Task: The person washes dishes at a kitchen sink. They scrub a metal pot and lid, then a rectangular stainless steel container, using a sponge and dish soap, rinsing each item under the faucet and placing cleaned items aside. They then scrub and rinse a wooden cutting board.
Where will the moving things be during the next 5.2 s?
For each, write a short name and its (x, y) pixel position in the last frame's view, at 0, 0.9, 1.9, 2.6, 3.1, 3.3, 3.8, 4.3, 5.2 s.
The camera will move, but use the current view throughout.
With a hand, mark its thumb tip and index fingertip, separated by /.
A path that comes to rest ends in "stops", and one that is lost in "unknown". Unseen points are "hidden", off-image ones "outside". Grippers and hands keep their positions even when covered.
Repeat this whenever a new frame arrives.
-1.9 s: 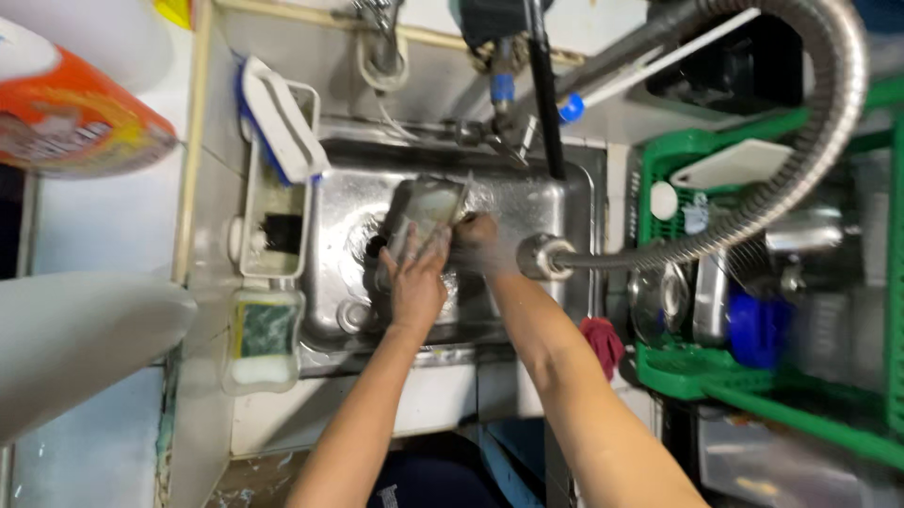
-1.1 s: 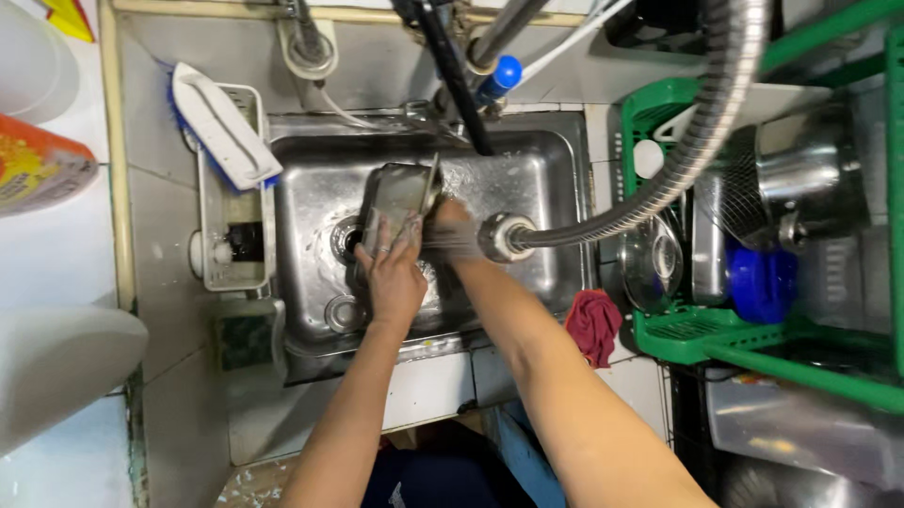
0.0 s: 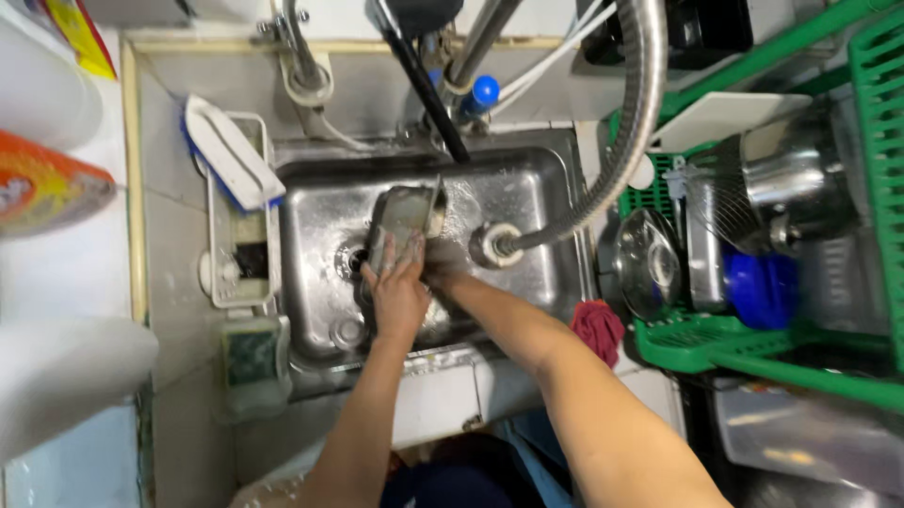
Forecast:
left hand: (409, 280)/(421, 239) (383, 273)/(390, 223) (432, 281)/(440, 260) (434, 281)/(443, 250) (436, 278)/(440, 236) stops
right hand: (409, 239)/(407, 232) (498, 250)/(487, 259) (418, 257)/(411, 230) (430, 276)/(406, 251) (428, 272)/(396, 251) (428, 270)/(404, 246) (412, 270)/(405, 239) (413, 272)/(410, 246) (402, 270)/(414, 228)

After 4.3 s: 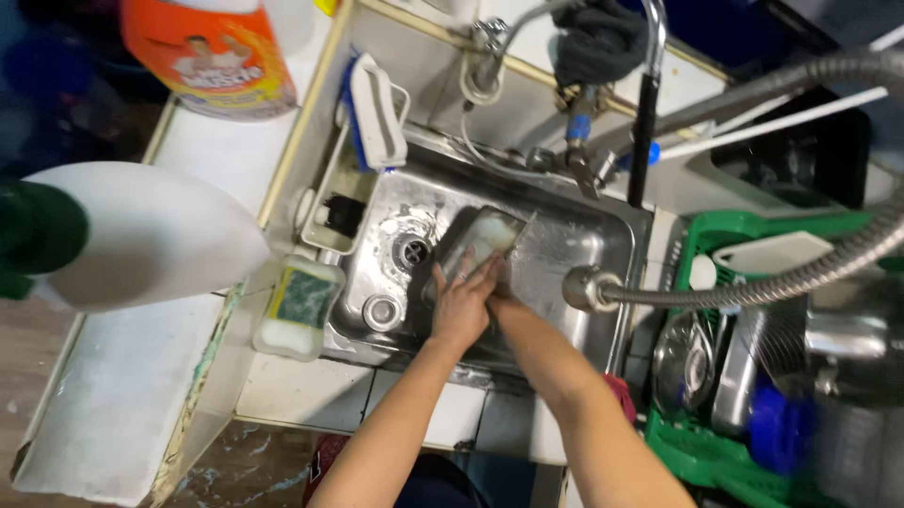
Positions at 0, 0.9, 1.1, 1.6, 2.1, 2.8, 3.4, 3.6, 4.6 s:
rectangular stainless steel container: (477, 254) (477, 260) (480, 261) (476, 259) (482, 262) (515, 284) (502, 273) (501, 270) (480, 253)
steel wool scourer: hidden hidden hidden hidden (542, 331) (558, 345) (546, 332) (549, 340) (508, 317)
left hand: (478, 299)/(500, 263) (479, 305)/(497, 268) (475, 305)/(499, 270) (459, 296)/(480, 260) (449, 267)/(451, 225) (554, 247)/(551, 230) (455, 312)/(445, 290) (466, 310)/(456, 307) (430, 271)/(426, 237)
right hand: (453, 286)/(459, 261) (446, 280)/(472, 246) (447, 277)/(477, 246) (503, 294)/(507, 286) (558, 312)/(560, 311) (582, 335)/(582, 333) (564, 324)/(567, 321) (570, 330)/(570, 326) (526, 305)/(525, 301)

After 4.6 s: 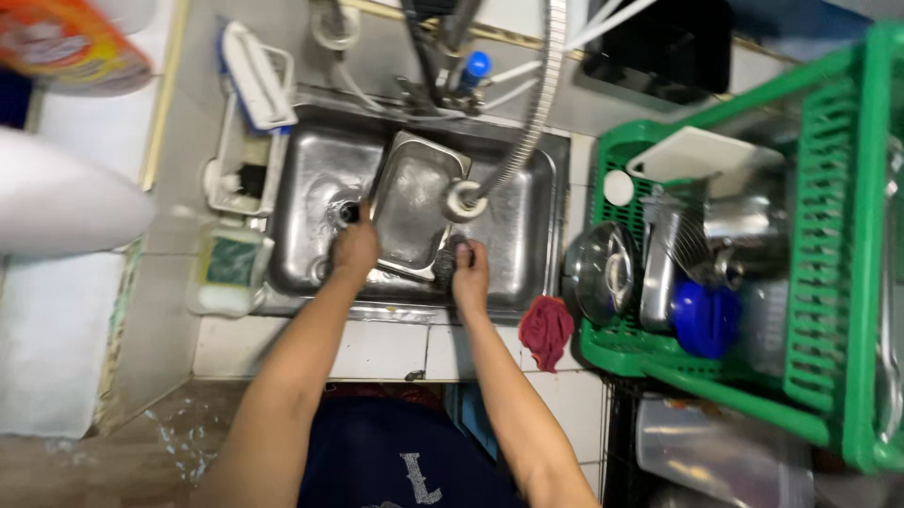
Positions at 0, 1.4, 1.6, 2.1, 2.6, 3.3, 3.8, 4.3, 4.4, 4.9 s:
rectangular stainless steel container: (415, 206) (395, 221) (392, 220) (396, 220) (396, 221) (395, 215) (393, 209) (390, 207) (392, 206) (398, 213)
steel wool scourer: (449, 261) (433, 225) (439, 177) (439, 210) (437, 217) (440, 190) (434, 179) (413, 252) (405, 246) hidden
left hand: (369, 230)/(362, 198) (355, 267)/(346, 211) (357, 268)/(346, 210) (356, 264)/(346, 209) (355, 266)/(347, 210) (357, 265)/(347, 208) (360, 263)/(344, 205) (365, 257)/(376, 208) (370, 255)/(379, 211) (376, 253)/(389, 218)
right hand: (463, 247)/(464, 244) (440, 227)/(440, 215) (445, 195)/(445, 180) (447, 199)/(446, 177) (444, 206)/(442, 190) (440, 200)/(440, 194) (437, 187)/(436, 170) (406, 249)/(409, 244) (398, 249)/(398, 243) (377, 229)/(380, 214)

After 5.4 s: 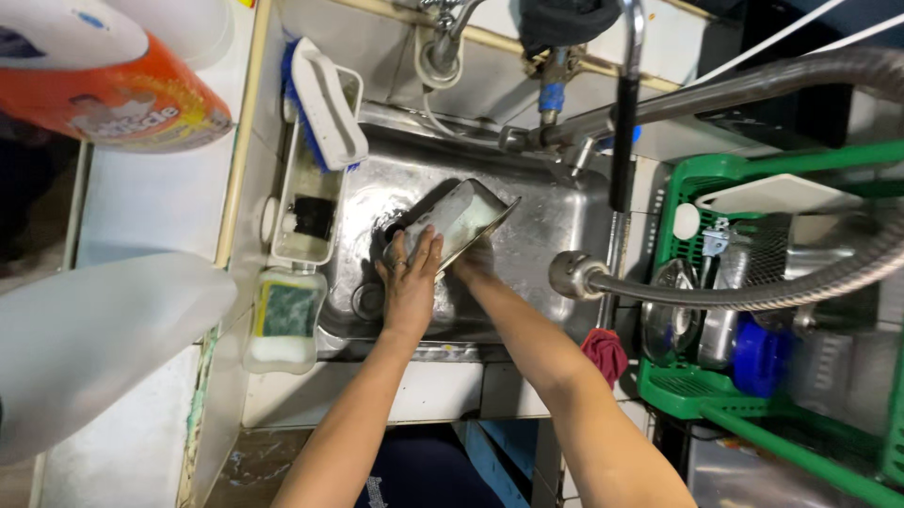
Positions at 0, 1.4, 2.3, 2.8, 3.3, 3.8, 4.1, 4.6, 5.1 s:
steel wool scourer: hidden hidden (467, 262) (465, 264) (475, 268) (485, 273) (491, 276) (315, 202) (308, 170)
left hand: (426, 273)/(437, 239) (417, 273)/(436, 237) (419, 276)/(439, 239) (416, 274)/(440, 236) (411, 272)/(432, 235) (415, 269)/(434, 233) (403, 256)/(422, 208) (430, 268)/(428, 223) (426, 302)/(448, 274)
right hand: (419, 255)/(422, 230) (465, 228)/(455, 235) (457, 248)/(461, 240) (448, 263)/(446, 250) (413, 255)/(416, 232) (415, 279)/(418, 267) (495, 257)/(492, 254) (311, 202)/(319, 178) (505, 197)/(495, 189)

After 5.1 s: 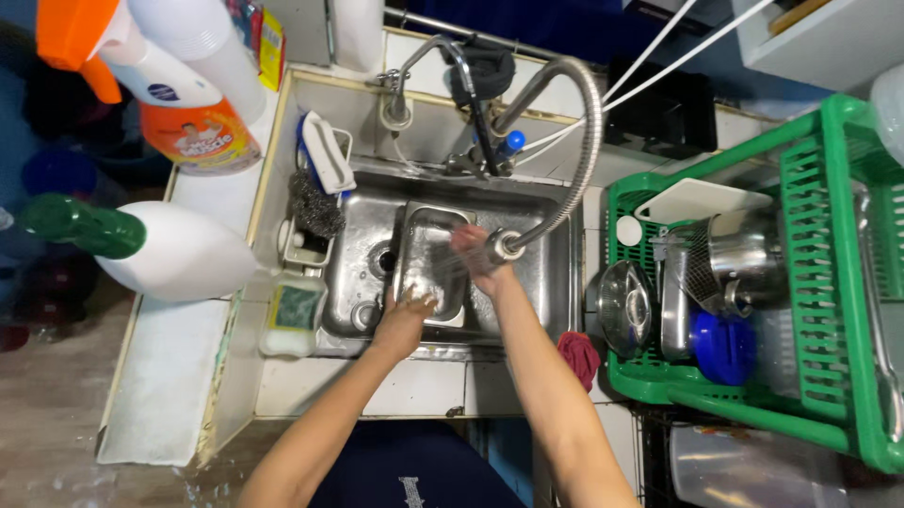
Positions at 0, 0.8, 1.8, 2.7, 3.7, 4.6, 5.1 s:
rectangular stainless steel container: (432, 265) (480, 283) (486, 261) (437, 251) (475, 268) (487, 282) (405, 279)
left hand: (416, 323)/(435, 298) (494, 218)/(496, 202) (422, 238)/(432, 233) (383, 235)/(377, 214) (416, 247)/(415, 238) (434, 270)/(418, 252) (379, 302)/(344, 254)
right hand: (474, 229)/(466, 224) (537, 255)/(527, 240) (553, 272)/(551, 260) (506, 256)/(474, 267) (544, 263)/(535, 260) (547, 286)/(554, 269) (462, 294)/(458, 283)

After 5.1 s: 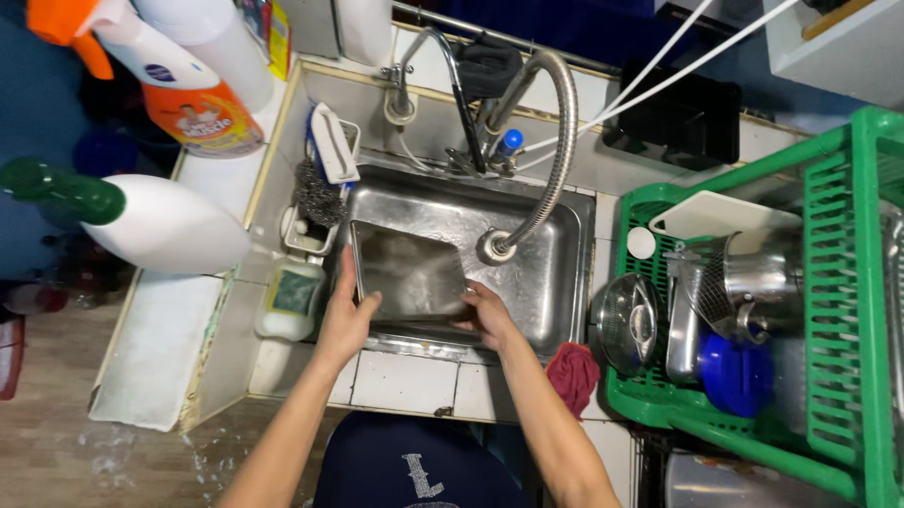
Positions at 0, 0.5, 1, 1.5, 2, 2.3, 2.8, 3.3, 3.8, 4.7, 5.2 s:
rectangular stainless steel container: (408, 275) (443, 239) (526, 269) (494, 286) (423, 281) (425, 280) (486, 265) (451, 252) (415, 221) (479, 288) (505, 275)
left hand: (376, 295)/(346, 245) (404, 274)/(374, 239) (487, 274)/(485, 275) (463, 253)/(453, 239) (375, 294)/(373, 296) (388, 283)/(377, 254) (452, 252)/(463, 212) (426, 251)/(438, 211) (384, 255)/(384, 219) (435, 291)/(422, 283) (452, 244)/(466, 237)
right hand: (467, 295)/(465, 283) (514, 250)/(518, 231) (583, 264)/(592, 240) (566, 276)/(563, 262) (498, 260)/(493, 238) (449, 224)/(437, 228) (476, 234)/(473, 219) (461, 199)/(466, 226) (454, 229)/(441, 227) (531, 275)/(538, 253) (573, 310)/(571, 308)

